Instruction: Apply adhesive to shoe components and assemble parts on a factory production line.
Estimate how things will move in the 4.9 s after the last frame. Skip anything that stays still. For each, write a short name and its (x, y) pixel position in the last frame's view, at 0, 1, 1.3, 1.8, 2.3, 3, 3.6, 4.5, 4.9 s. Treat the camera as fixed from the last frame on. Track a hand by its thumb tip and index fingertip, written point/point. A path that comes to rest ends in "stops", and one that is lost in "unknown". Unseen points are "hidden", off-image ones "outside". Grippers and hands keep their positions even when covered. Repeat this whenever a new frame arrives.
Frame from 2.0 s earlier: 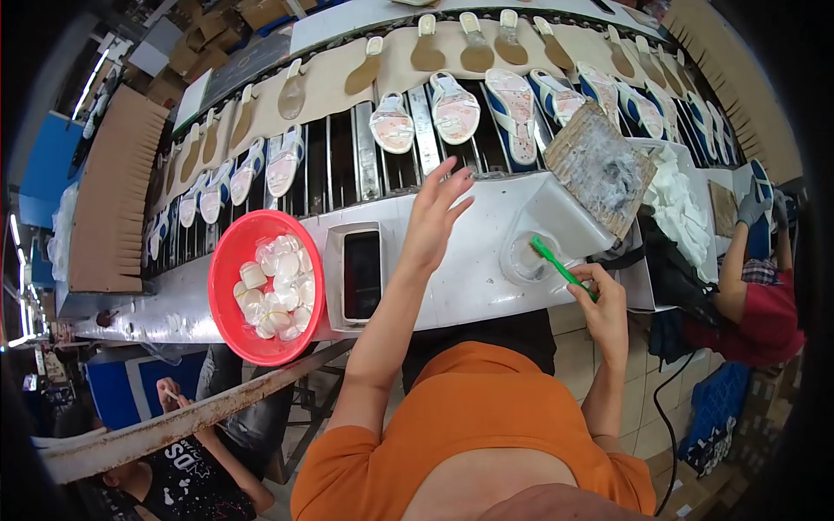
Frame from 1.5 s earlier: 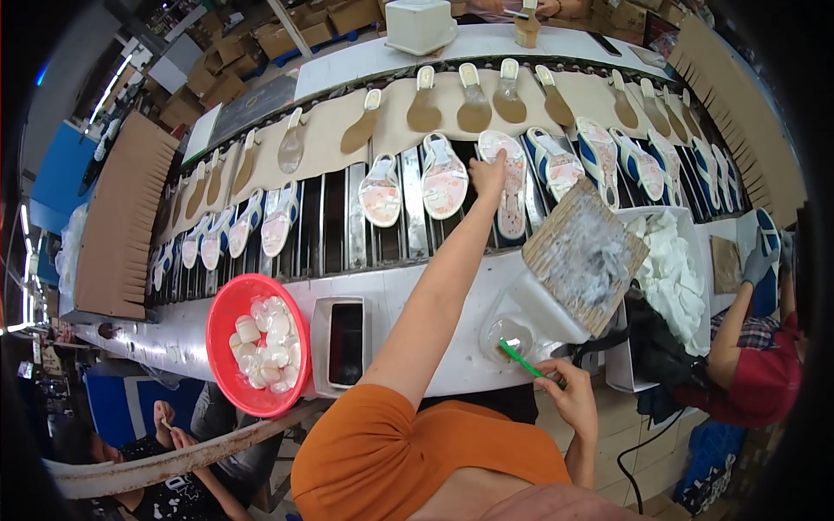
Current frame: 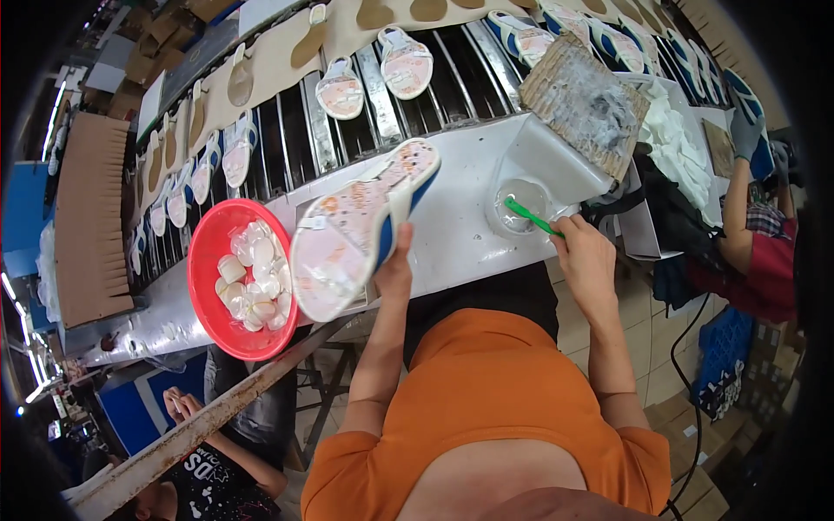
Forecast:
blue and white wedge sandal: (365, 224) (416, 244) (422, 246) (419, 245) (434, 249) (426, 245) (413, 238) (385, 195) (422, 223)
green toothbrush: (532, 218) (466, 203) (460, 229) (469, 162) (456, 253) (450, 239) (428, 249) (451, 261) (536, 219)
left hand: (405, 226)/(368, 208) (469, 266)/(400, 224) (443, 261)/(418, 227) (427, 270)/(417, 224) (451, 250)/(405, 223) (465, 242)/(392, 216) (463, 242)/(389, 183) (430, 222)/(403, 200) (376, 194)/(413, 183)
right hand: (558, 239)/(560, 231) (491, 219)/(491, 209) (486, 238)/(486, 228) (490, 183)/(496, 178) (482, 263)/(482, 254) (488, 259)/(481, 240) (472, 268)/(468, 255) (486, 275)/(483, 262) (556, 238)/(562, 232)

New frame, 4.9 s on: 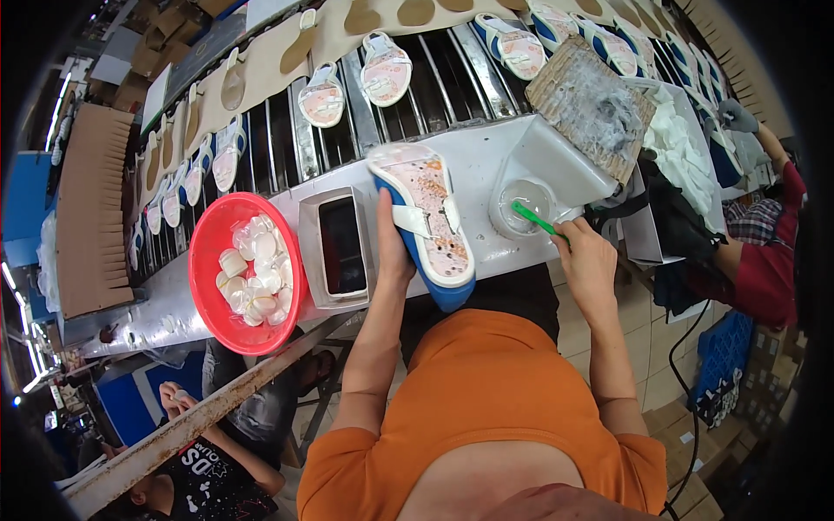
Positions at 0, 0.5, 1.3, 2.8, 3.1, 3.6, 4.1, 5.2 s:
blue and white wedge sandal: (424, 221) (437, 231) (478, 228) (450, 208) (451, 207) (473, 230) (477, 256) (417, 210)
green toothbrush: (537, 220) (542, 212) (495, 147) (492, 241) (492, 272) (475, 294) (456, 271) (495, 217)
left hand: (378, 192)/(415, 181) (396, 202)/(438, 196) (457, 234)/(460, 194) (407, 190)/(430, 172) (409, 184)/(431, 171) (446, 180)/(482, 190) (464, 196)/(498, 203) (411, 194)/(394, 175)
right hand: (557, 239)/(563, 234) (556, 228)/(546, 224) (527, 160)/(527, 154) (531, 249)/(529, 235) (526, 267)/(526, 256) (506, 270)/(502, 250) (492, 234)/(491, 215) (520, 222)/(519, 214)

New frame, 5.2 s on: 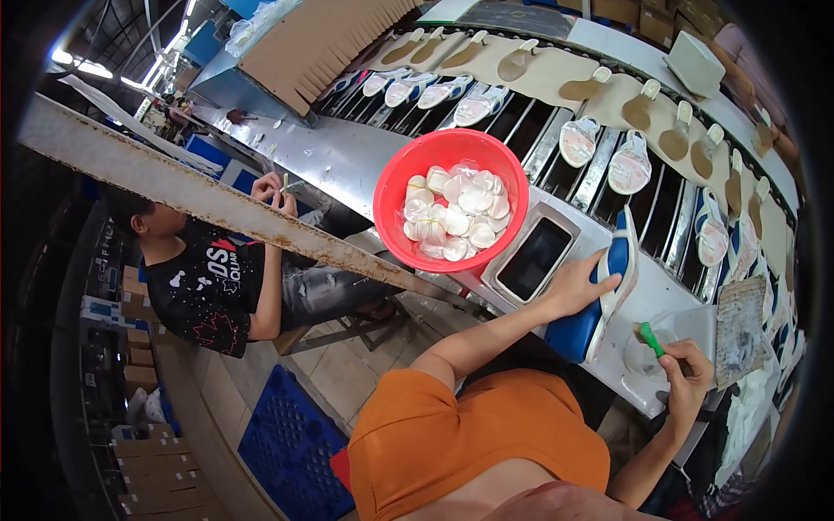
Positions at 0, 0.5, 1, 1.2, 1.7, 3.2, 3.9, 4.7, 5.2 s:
blue and white wedge sandal: (602, 289) (586, 293) (588, 294) (585, 294) (585, 294) (605, 293) (597, 280) (578, 287) (583, 287)
green toothbrush: (652, 341) (673, 357) (674, 368) (673, 369) (664, 361) (614, 376) (655, 354) (754, 370) (778, 386)
left hand: (617, 277)/(610, 253) (609, 293)/(603, 232) (628, 261)/(606, 220) (615, 231)/(592, 208) (532, 322)/(520, 346) (601, 253)/(617, 266) (598, 265)/(597, 260) (589, 262)/(583, 251) (589, 267)/(585, 242)
right hand: (661, 357)/(664, 352) (676, 373)/(680, 365) (673, 384)/(678, 375) (672, 385)/(676, 377) (665, 377)/(665, 371) (632, 387)/(637, 382) (666, 378)/(672, 370) (739, 385)/(746, 391) (759, 396)/(762, 399)

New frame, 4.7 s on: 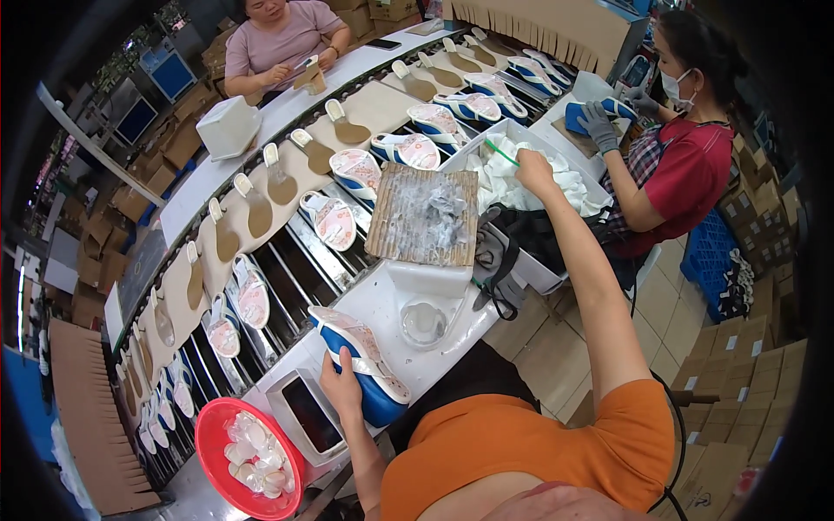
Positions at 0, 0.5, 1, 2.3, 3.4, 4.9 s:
blue and white wedge sandal: (362, 363) (362, 362) (338, 371) (368, 353) (349, 367) (282, 261)
green toothbrush: (503, 154) (520, 126) (349, 311) (338, 395) (341, 435) (402, 254)
white fabric strip: hidden hidden hidden (414, 402) (368, 374) hidden
left hand: (342, 349)/(335, 345) (347, 351)/(327, 344) (420, 320)/(392, 279) (345, 350)/(355, 345) (311, 373)/(336, 340) (305, 252)/(295, 260)
right hand: (513, 174)/(520, 163) (524, 153)/(529, 147) (448, 269)/(446, 257) (406, 382)/(406, 372) (414, 372)/(407, 366) (492, 245)/(486, 236)

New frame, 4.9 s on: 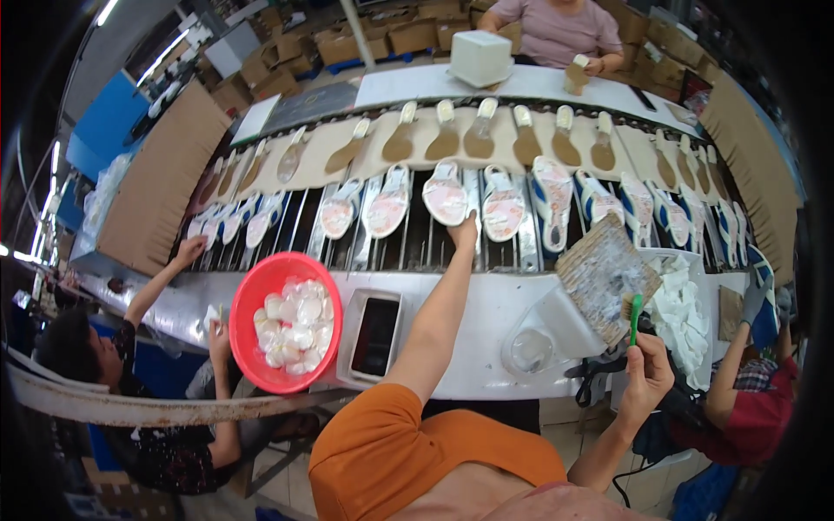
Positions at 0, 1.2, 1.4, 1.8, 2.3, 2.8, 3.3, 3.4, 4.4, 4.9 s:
blue and white wedge sandal: (446, 195) (428, 211) stops
green toothbrush: (635, 322) (515, 365) (515, 369) (521, 371) (565, 380) stops
round translucent pad: hidden hidden hidden hidden hidden hidden (318, 279) (332, 283) (451, 300) (451, 330)
left hand: (472, 207)/(457, 205) (319, 312)/(311, 295) (331, 313)/(327, 294) (324, 297)/(323, 291) (321, 311)/(314, 298) (288, 296)/(285, 293) (307, 288)/(310, 284) (321, 294)/(323, 287) (323, 316)/(313, 305) (437, 329)/(431, 314)
right hand: (632, 347)/(635, 337) (559, 370)/(567, 368) (558, 373)/(567, 371) (570, 373)/(579, 361) (570, 370)/(578, 355) (567, 359)/(569, 347) (508, 361)/(504, 350) (461, 356)/(453, 344) (467, 297)/(471, 297) (465, 321)/(468, 321)

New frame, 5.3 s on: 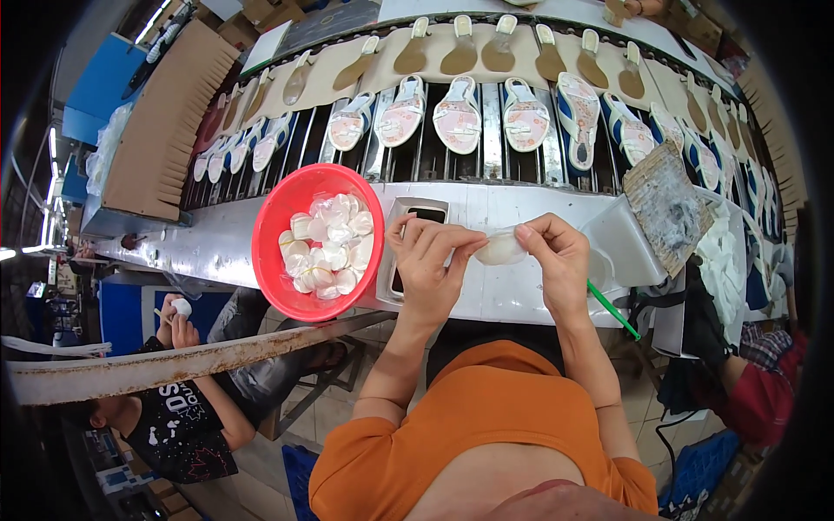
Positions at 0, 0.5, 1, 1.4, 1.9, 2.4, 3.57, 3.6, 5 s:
round translucent pad: (500, 249) (505, 250) (536, 226) (543, 225) (533, 260) (531, 255) (549, 228) (548, 228) (534, 232)
clear backing film: hidden (503, 236) (458, 286) hidden hidden hidden hidden hidden hidden
left hand: (477, 241)/(476, 239) (478, 242)/(481, 241) (437, 276)/(444, 277) (498, 273)/(511, 254) (505, 256)/(512, 253) (510, 246)/(508, 258) (526, 245)/(524, 248) (524, 245)/(522, 247) (533, 244)/(528, 240)
right hand: (518, 230)/(516, 236) (523, 231)/(521, 233) (557, 216)/(554, 222) (561, 234)/(569, 229) (547, 274)/(556, 258) (553, 278)/(548, 266) (604, 210)/(597, 213) (610, 208)/(603, 210) (551, 242)/(552, 234)

